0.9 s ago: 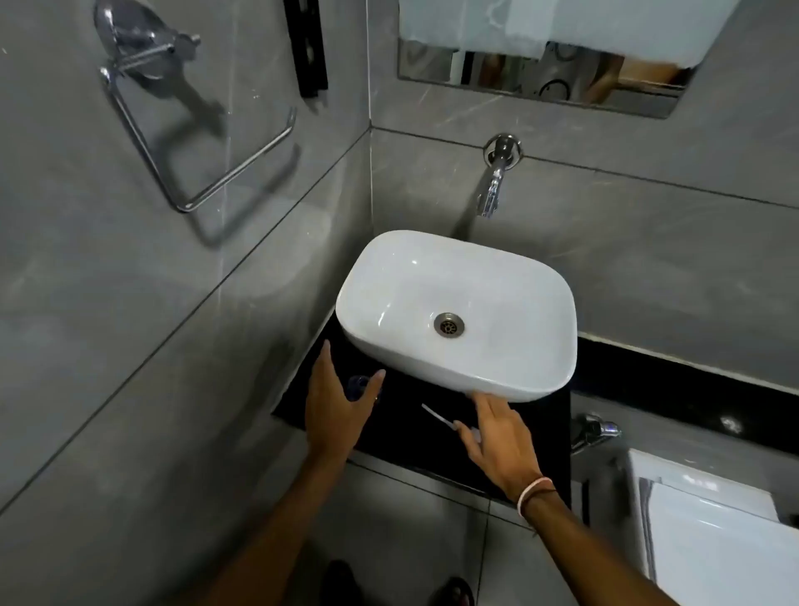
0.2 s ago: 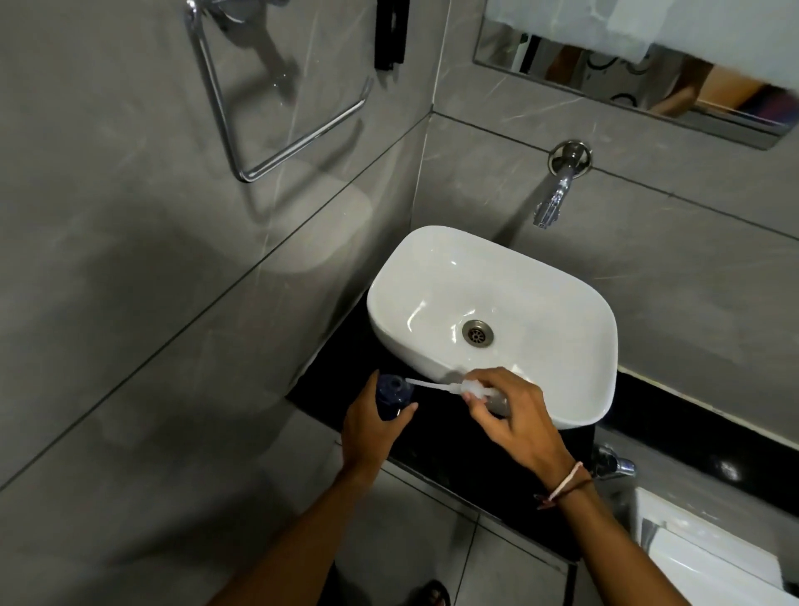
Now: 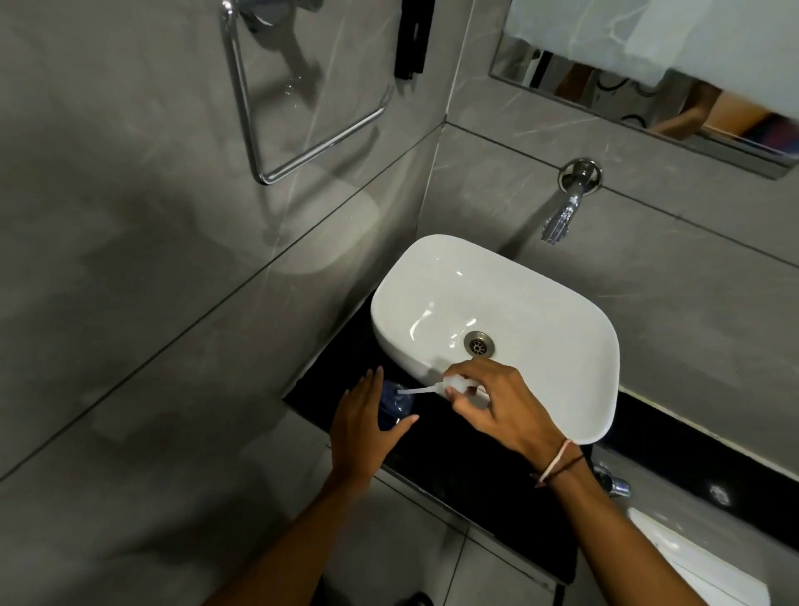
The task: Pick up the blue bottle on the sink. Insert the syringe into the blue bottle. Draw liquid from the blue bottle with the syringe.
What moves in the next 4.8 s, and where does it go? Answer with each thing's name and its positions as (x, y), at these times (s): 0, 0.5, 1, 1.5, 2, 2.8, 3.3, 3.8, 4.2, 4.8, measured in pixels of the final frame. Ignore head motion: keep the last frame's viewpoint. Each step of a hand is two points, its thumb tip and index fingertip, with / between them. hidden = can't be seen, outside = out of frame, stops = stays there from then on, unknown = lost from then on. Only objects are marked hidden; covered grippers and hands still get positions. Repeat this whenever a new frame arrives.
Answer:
small blue bottle: (395, 404) (391, 409) (388, 408) (390, 406) (389, 405) (390, 406) (389, 405) (391, 406) (388, 407) (345, 371)
white syringe-like pump with tube: (448, 386) (400, 388) (402, 388) (402, 388) (401, 388) (400, 386) (399, 390) (398, 388) (398, 389) (357, 353)
left hand: (417, 420)/(378, 373) (415, 420)/(381, 375) (409, 419)/(381, 375) (411, 418)/(380, 375) (409, 418)/(380, 377) (407, 419)/(381, 381) (406, 419)/(380, 381) (406, 420)/(381, 379) (408, 423)/(378, 378) (368, 379)/(345, 356)
right hand: (451, 388)/(442, 385) (405, 390)/(398, 382) (396, 411)/(395, 365) (395, 403)/(400, 359) (395, 402)/(392, 360) (391, 395)/(393, 362) (398, 411)/(392, 367) (383, 406)/(393, 376) (401, 406)/(410, 375) (364, 366)/(367, 351)

